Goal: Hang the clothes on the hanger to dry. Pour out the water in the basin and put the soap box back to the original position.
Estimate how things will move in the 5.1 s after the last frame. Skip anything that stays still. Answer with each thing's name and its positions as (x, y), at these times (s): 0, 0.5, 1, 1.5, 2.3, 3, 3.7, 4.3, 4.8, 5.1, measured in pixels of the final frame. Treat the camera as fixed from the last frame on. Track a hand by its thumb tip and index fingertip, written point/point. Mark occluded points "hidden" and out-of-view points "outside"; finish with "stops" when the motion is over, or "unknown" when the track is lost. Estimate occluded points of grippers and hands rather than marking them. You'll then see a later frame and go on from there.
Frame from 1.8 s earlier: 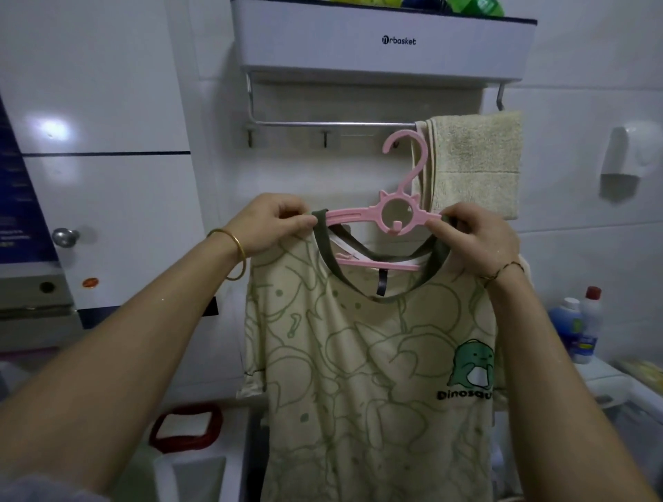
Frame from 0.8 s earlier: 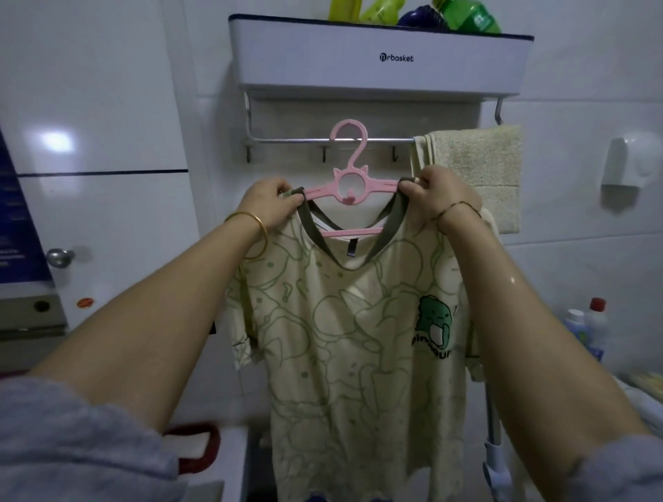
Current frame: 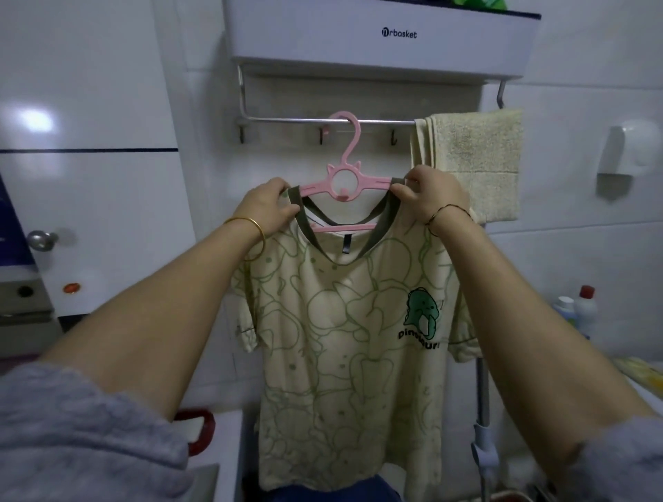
dinosaur T-shirt with pink hanger: (352, 326) (348, 321) (241, 388) stops
left hand: (297, 204)/(289, 191) (298, 221)/(286, 186) (176, 458)/(186, 434) outside outside outside outside outside outside outside
right hand: (394, 179)/(406, 187) (394, 194)/(391, 177) (203, 420)/(193, 406) outside outside outside outside outside outside outside

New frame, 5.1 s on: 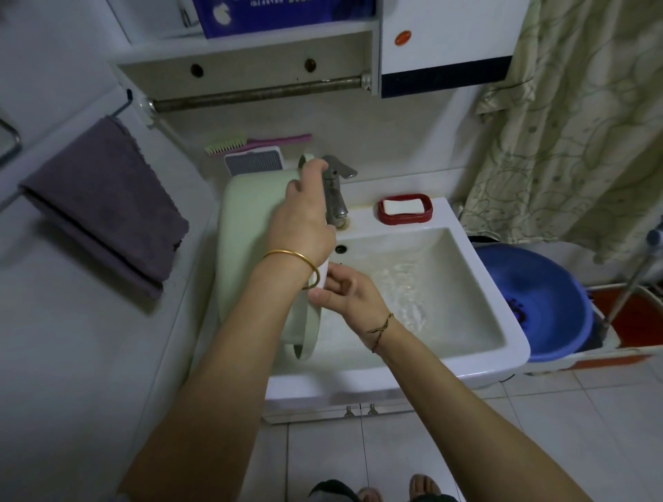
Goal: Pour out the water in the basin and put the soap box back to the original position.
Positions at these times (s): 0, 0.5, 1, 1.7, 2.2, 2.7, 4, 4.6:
light green plastic basin: (267, 259) (283, 248) (292, 262) (358, 288) (353, 286) stops
red soap box with white soap: (404, 209) (404, 209) (404, 209) (404, 209) (404, 209) (406, 206) (260, 67) (158, 28)
left hand: (323, 223)/(324, 164) (343, 215)/(357, 162) (336, 207)/(327, 146) (293, 303)/(274, 276) (381, 241)/(376, 236) (378, 207)/(376, 200) (247, 98)/(182, 40) (137, 45)/(71, 4)
right hand: (310, 295)/(304, 276) (327, 290)/(326, 273) (327, 277)/(323, 265) (325, 334)/(326, 320) (421, 237)/(419, 235) (431, 205)/(431, 211) (328, 52)/(311, 79) (211, 22)/(204, 43)

